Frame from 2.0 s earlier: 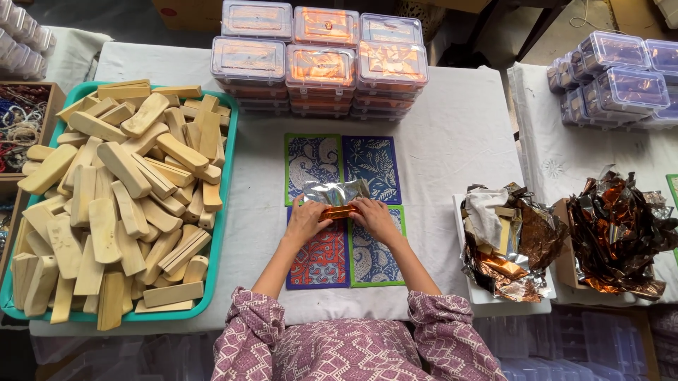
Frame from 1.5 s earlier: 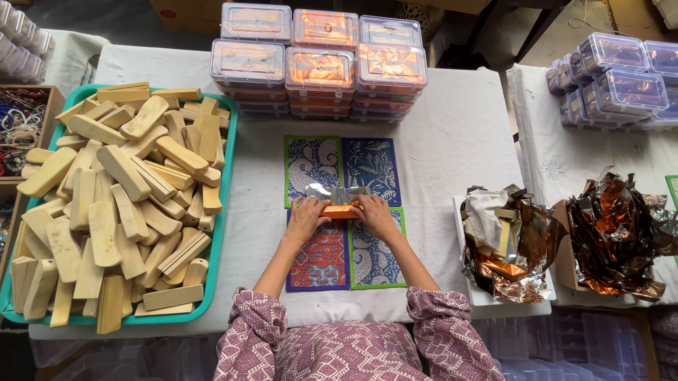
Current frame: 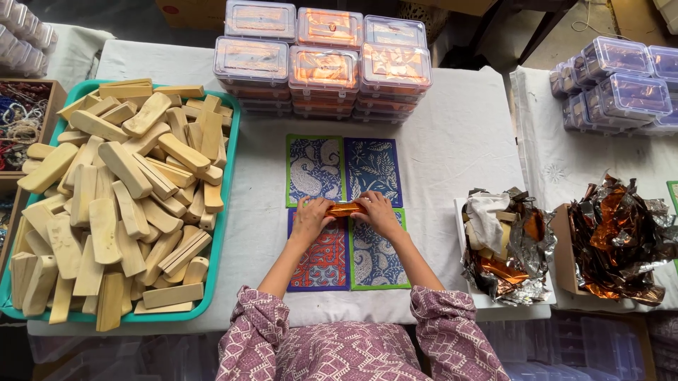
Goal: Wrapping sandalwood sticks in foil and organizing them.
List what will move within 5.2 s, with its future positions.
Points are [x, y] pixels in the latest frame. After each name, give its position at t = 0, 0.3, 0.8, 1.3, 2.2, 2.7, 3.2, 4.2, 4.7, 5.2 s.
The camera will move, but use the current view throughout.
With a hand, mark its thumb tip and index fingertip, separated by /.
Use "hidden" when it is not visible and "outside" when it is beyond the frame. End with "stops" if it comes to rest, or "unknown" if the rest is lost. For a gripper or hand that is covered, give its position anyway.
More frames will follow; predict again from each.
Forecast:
copper and silver foil sheet: [343, 210] [344, 208] [343, 214] [352, 215] [339, 216] [333, 217] [330, 215] [352, 214] [346, 221] [360, 244]
left hand: [333, 219]/[332, 203] [335, 215]/[333, 202] [331, 219]/[331, 201] [334, 226]/[338, 205] [328, 228]/[329, 201] [314, 226]/[302, 208] [312, 211]/[299, 204] [353, 218]/[347, 211] [347, 224]/[341, 211] [351, 247]/[352, 221]
right hand: [351, 216]/[353, 199] [354, 208]/[354, 197] [354, 208]/[357, 205] [364, 203]/[370, 190] [356, 225]/[353, 205] [356, 225]/[352, 206] [355, 225]/[353, 206] [361, 211]/[358, 204] [351, 218]/[351, 210] [352, 230]/[349, 226]

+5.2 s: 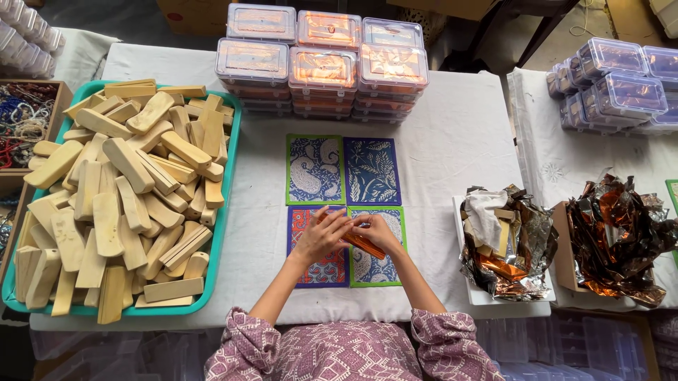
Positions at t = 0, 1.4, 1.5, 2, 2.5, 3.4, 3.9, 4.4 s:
copper and silver foil sheet: [358, 240] [356, 249] [356, 249] [351, 240] [337, 231] [343, 217] [280, 155] [259, 150]
left hand: [349, 244]/[350, 217] [346, 260]/[344, 242] [346, 258]/[342, 242] [337, 251]/[332, 240] [330, 240]/[330, 238] [340, 246]/[329, 220] [285, 185]/[264, 175] [269, 178]/[246, 170]
right hand: [351, 227]/[348, 224] [347, 242]/[345, 233] [346, 241]/[345, 234] [371, 215]/[375, 213] [372, 209]/[375, 204] [340, 216]/[345, 212] [340, 212]/[357, 196] [345, 223]/[356, 205]

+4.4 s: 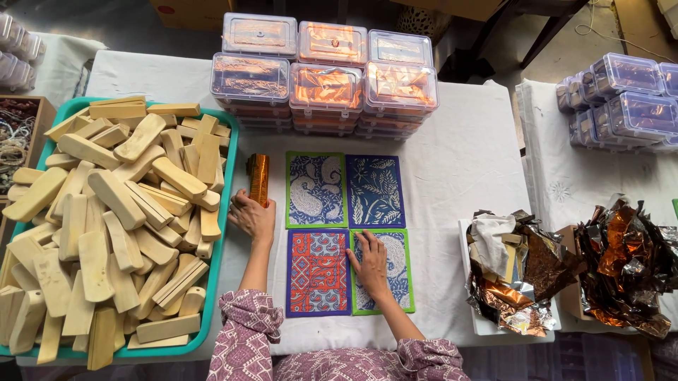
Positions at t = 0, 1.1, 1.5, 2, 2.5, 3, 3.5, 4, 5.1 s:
white wiping cloth: [490, 240] [470, 214] [358, 225] [358, 225] [355, 226] [356, 224] [379, 221] [375, 222] [350, 223]
grooved sandalwood stick: [148, 205] [148, 205] [148, 205] hidden hidden hidden [348, 258] [351, 248] [351, 248]
left hand: [267, 199]/[243, 192] [316, 282]/[317, 274] [302, 252]/[301, 246] [183, 186]/[174, 176] [185, 209]/[141, 164] [202, 208]/[147, 161] [355, 271]/[352, 231] [185, 214]/[166, 181] [364, 272]/[366, 260]
right hand: [347, 250]/[359, 231] [459, 224]/[474, 220] [352, 255]/[353, 234] [351, 257]/[352, 235] [349, 257]/[351, 236] [352, 255]/[352, 234] [398, 231]/[389, 223] [392, 232]/[385, 224] [367, 229]/[362, 217]

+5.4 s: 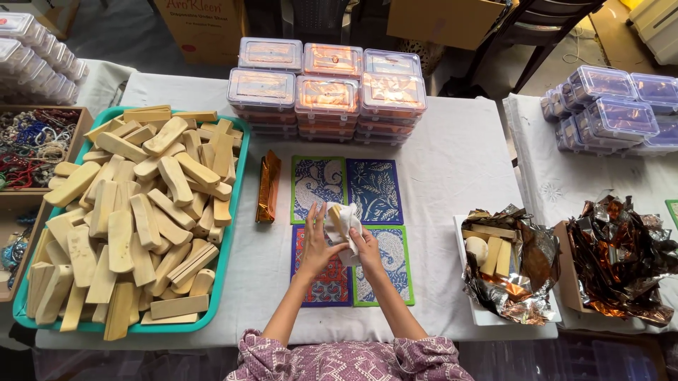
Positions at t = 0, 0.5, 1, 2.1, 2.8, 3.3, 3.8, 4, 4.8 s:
white wiping cloth: [344, 225] [375, 216] [372, 210] [384, 215] [365, 220] [380, 226] [362, 231] [368, 233] [353, 239]
grooved sandalwood stick: [346, 231] [346, 231] [346, 231] [346, 231] [330, 237] [386, 248] [361, 238] [363, 240] [350, 237]
pale sandalwood stick: [336, 219] [366, 234] [371, 226] hidden hidden [357, 221] stops
left hand: [346, 243]/[322, 202] [365, 245]/[366, 230] [367, 254]/[370, 235] [378, 253]/[377, 241] [335, 250]/[324, 242] [389, 266]/[381, 247] [371, 249]/[342, 226] [359, 242]/[351, 223] [332, 236]/[327, 232]
right hand: [351, 230]/[347, 221] [388, 216]/[382, 213] [383, 215]/[376, 211] [384, 219]/[394, 212] [371, 231]/[369, 225] [386, 226]/[376, 224] [370, 237]/[363, 235] [370, 234]/[364, 234] [378, 230]/[361, 222]

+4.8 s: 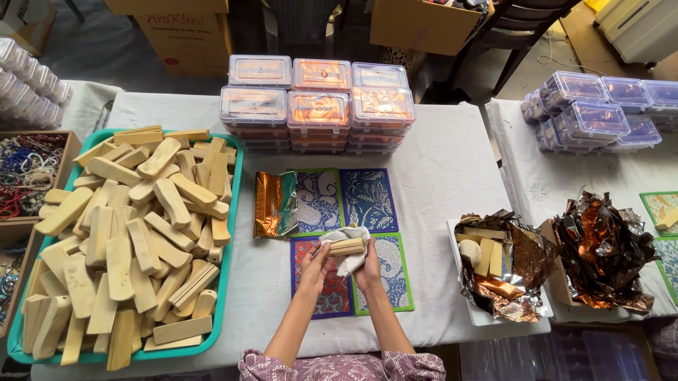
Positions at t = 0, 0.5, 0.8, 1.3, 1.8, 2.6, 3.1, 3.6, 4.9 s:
white wiping cloth: [349, 248] [370, 245] [368, 240] [372, 223] [350, 242] [354, 219] [369, 237] [377, 237] [377, 239]
grooved sandalwood stick: [346, 247] [363, 250] [361, 244] [369, 253] [336, 245] [346, 243] stops
pale sandalwood stick: [352, 230] [352, 230] [352, 230] [352, 230] hidden hidden [360, 250] [381, 256] [377, 261]
left hand: [328, 246]/[322, 242] [358, 264]/[349, 249] [351, 258]/[348, 244] [374, 267]/[368, 251] [361, 268]/[326, 228] [332, 256]/[321, 244] [357, 246]/[348, 231] [376, 264]/[369, 255] [367, 252]/[357, 246]
right hand: [373, 238]/[356, 231] [385, 231]/[376, 233] [391, 229]/[382, 228] [378, 227]/[375, 218] [359, 242]/[352, 241] [361, 240]/[352, 218] [364, 239]/[367, 245] [387, 236]/[378, 230] [388, 253]/[384, 240]

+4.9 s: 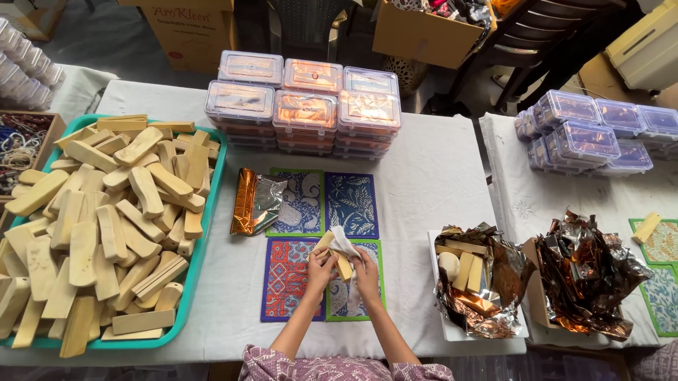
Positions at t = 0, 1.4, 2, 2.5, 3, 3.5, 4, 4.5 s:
copper and silver foil sheet: [256, 202] [245, 193] [319, 227] [300, 232] [277, 224] [294, 228] [308, 223] [305, 224]
white wiping cloth: [343, 242] [449, 267] stops
pale sandalwood stick: [343, 265] [322, 264] stops
left hand: [335, 256]/[327, 249] [245, 201]/[220, 189] [301, 229]/[286, 206] [295, 243]/[280, 216] [272, 232]/[259, 234] [272, 235]/[268, 243] [285, 238]/[265, 227] [311, 256]/[315, 238]
right hand: [354, 257]/[351, 244] [392, 248]/[407, 236] [312, 236]/[293, 230] [311, 236]/[300, 229] [287, 254]/[296, 238] [315, 255]/[315, 250] [335, 245]/[336, 236] [335, 248]/[334, 234]

